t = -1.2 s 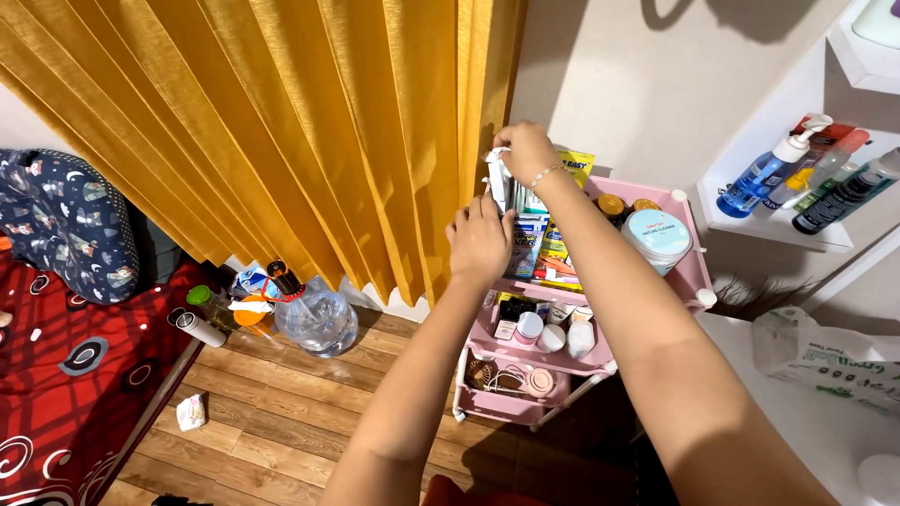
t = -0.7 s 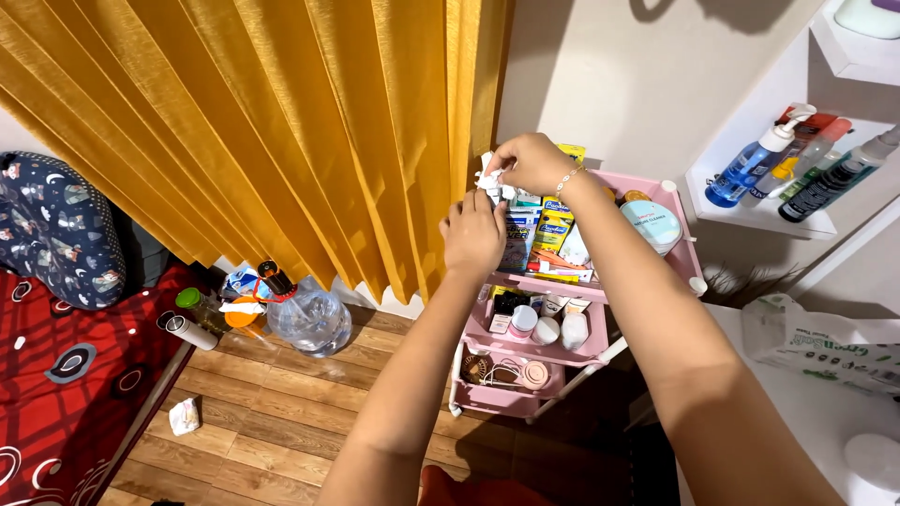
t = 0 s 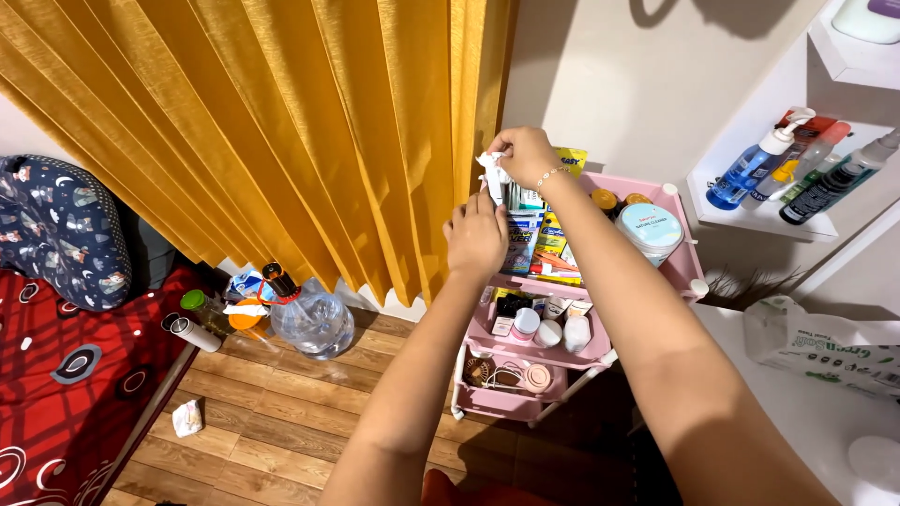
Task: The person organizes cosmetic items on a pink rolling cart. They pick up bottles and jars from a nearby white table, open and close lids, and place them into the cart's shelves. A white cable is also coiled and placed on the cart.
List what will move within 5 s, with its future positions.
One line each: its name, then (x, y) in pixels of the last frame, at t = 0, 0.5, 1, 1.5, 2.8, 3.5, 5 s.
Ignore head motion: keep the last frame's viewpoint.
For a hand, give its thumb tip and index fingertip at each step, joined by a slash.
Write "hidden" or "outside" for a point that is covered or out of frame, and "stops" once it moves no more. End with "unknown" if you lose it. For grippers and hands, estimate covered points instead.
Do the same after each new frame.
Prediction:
crumpled white tissue: (491, 166) (518, 176) (541, 213) (568, 224) (525, 248) (562, 235) (578, 222)
blue fever patch packets: (520, 242) (520, 242) (518, 251) (524, 246) (527, 263) (537, 267) (541, 269)
left hand: (499, 206)/(486, 191) (496, 205)/(480, 180) (509, 241)/(507, 218) (503, 226)/(503, 223) (492, 244)/(498, 244) (506, 253)/(508, 252) (511, 224)/(509, 224)
right hand: (498, 163)/(490, 156) (527, 177)/(517, 167) (554, 213)/(527, 207) (570, 227)/(549, 214) (527, 256)/(522, 241) (552, 251)/(550, 241) (574, 228)/(578, 222)

